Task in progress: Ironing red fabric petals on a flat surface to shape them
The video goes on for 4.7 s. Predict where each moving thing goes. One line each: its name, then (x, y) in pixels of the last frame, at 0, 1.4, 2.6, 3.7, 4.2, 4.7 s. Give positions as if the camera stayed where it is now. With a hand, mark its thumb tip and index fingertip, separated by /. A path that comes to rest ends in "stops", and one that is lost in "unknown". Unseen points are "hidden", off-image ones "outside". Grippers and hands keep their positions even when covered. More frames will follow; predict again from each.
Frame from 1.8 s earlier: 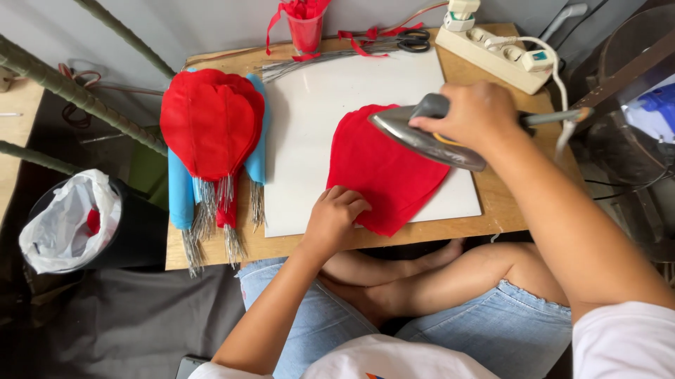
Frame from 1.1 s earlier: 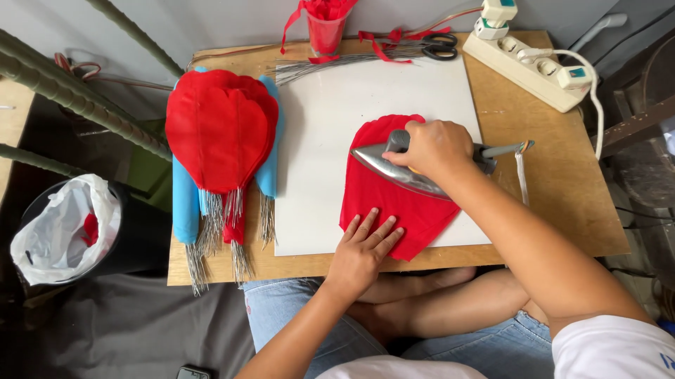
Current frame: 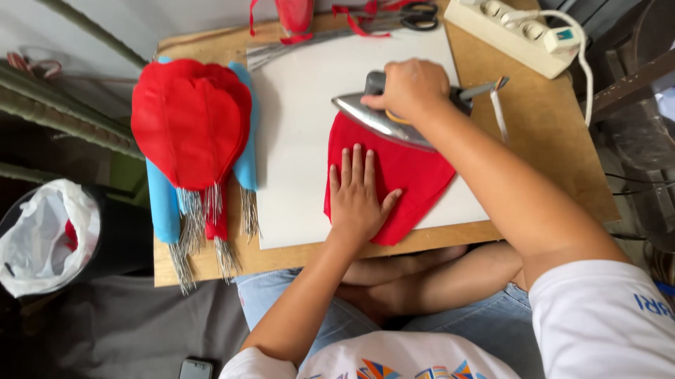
gray clothes iron: (401, 112) (480, 124) (535, 150) (548, 139) stops
left hand: (401, 193)/(366, 155) (402, 205)/(368, 166) (266, 133)/(158, 16) (392, 235)/(380, 192) (366, 244)/(365, 235) (358, 244)/(358, 237)
right hand: (365, 107)/(401, 90) (450, 102)/(481, 94) (514, 120)/(559, 118) (423, 137)/(439, 99) (453, 208)/(445, 204) (396, 245)/(392, 244)

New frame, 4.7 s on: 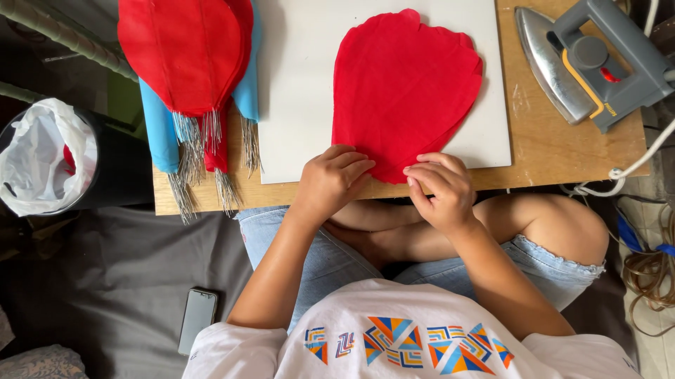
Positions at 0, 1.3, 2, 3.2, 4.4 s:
stack of red fabric petals: (404, 93) (404, 93) (404, 93) (404, 93) (387, 93)
single red fabric petal: hidden (414, 102) (418, 25) (417, 93) (435, 90)
left hand: (367, 172)/(368, 163) (364, 103)/(365, 100) outside (365, 159)/(342, 110) (385, 171)/(378, 146)
right hand: (409, 174)/(404, 172) (396, 182)/(397, 164) (364, 154)/(348, 137) (471, 70)/(477, 53) (489, 75)/(511, 35)

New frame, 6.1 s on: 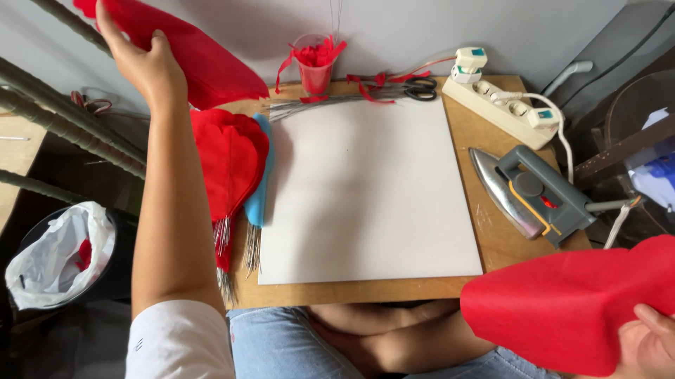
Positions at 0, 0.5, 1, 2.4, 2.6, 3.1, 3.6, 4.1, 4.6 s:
stack of red fabric petals: (190, 55) (230, 55) (260, 54) (255, 96) (255, 96) (255, 96) (255, 96) (259, 81) (254, 81)
single red fabric petal: (564, 305) (555, 287) (544, 277) (526, 349) (488, 333) (381, 203) (375, 198) stops
right hand: (639, 313)/(653, 282) (608, 299)/(609, 256) (593, 294)/(592, 253) (592, 366)/(578, 327) (549, 325)/(536, 279) (424, 171)/(445, 135) (426, 174)/(430, 146) (411, 185)/(417, 152) (404, 182)/(410, 147)

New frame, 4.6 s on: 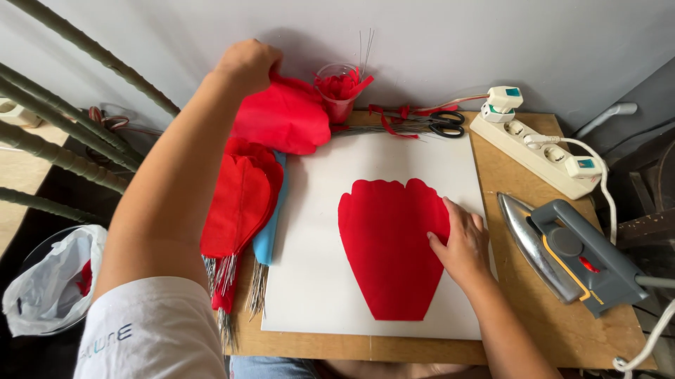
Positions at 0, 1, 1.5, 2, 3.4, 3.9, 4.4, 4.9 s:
stack of red fabric petals: (280, 114) (394, 242) (381, 276) (381, 276) (374, 250) (355, 259) (399, 368) (376, 348)
single red fabric petal: (393, 246) outside outside outside outside stops
left hand: (258, 71)/(268, 70) (346, 208)/(343, 184) (399, 340)/(395, 283) (376, 352)/(395, 318) (340, 261)/(345, 258) (337, 241)/(334, 225) outside/(402, 316) (355, 323)/(359, 303)
right hand: (433, 237)/(444, 200) outside/(634, 365) outside/(597, 361) outside (398, 335)/(402, 322) (418, 343)/(415, 342) (395, 328)/(419, 327) (407, 362)/(426, 284)

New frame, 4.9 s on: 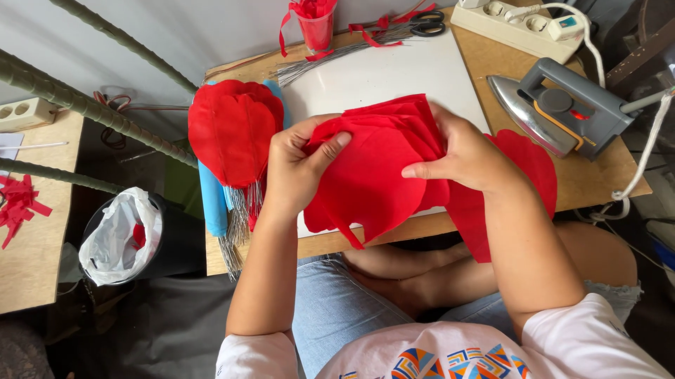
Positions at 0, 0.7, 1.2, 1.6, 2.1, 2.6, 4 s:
stack of red fabric petals: (374, 168) (343, 138) (370, 171) (373, 174) (370, 176) (376, 174) (377, 178)
left hand: (349, 137)/(349, 124) (274, 107)/(271, 108) (318, 138)/(315, 137) (324, 139)/(320, 133) stops
right hand: (403, 179)/(403, 116) (432, 167)/(431, 151) (450, 153)/(452, 136) (429, 164)/(432, 158) (425, 169)/(412, 159) (431, 145)/(419, 137) (422, 170)/(420, 150)

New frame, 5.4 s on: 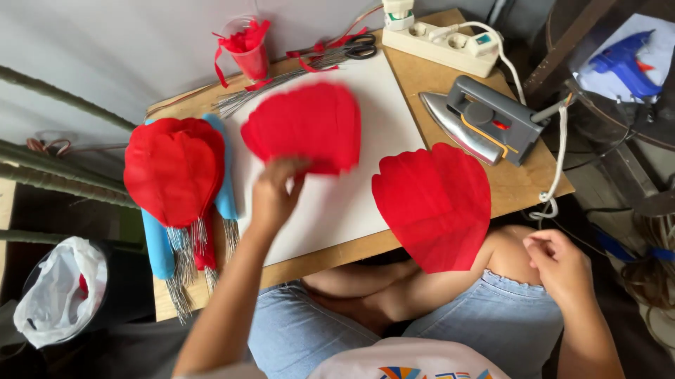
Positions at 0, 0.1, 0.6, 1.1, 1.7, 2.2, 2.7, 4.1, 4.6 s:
gray clothes iron: (480, 120) (480, 120) (480, 120) (480, 120) (480, 120) (480, 120) (480, 120) (480, 120) (457, 117)
stack of red fabric petals: (306, 128) (302, 174) stops
single red fabric petal: (433, 205) (433, 205) (433, 205) (421, 217) (313, 210) (248, 180) (285, 189) (305, 175) (305, 175)
left hand: (301, 177)/(308, 161) (310, 224)/(318, 207) (361, 168)/(352, 136) (361, 168)/(343, 139) (304, 217)/(331, 193) (266, 177)/(246, 162) (271, 202)/(231, 176) (309, 207)/(275, 176) (332, 205)/(295, 177)
right hand: (530, 245)/(532, 241) (526, 238)/(529, 235) (488, 237)/(509, 229) (462, 233)/(482, 211) (366, 237)/(347, 168) (347, 163)/(355, 98) (356, 182)/(355, 150) (485, 108)/(506, 68) (444, 97)/(479, 90)

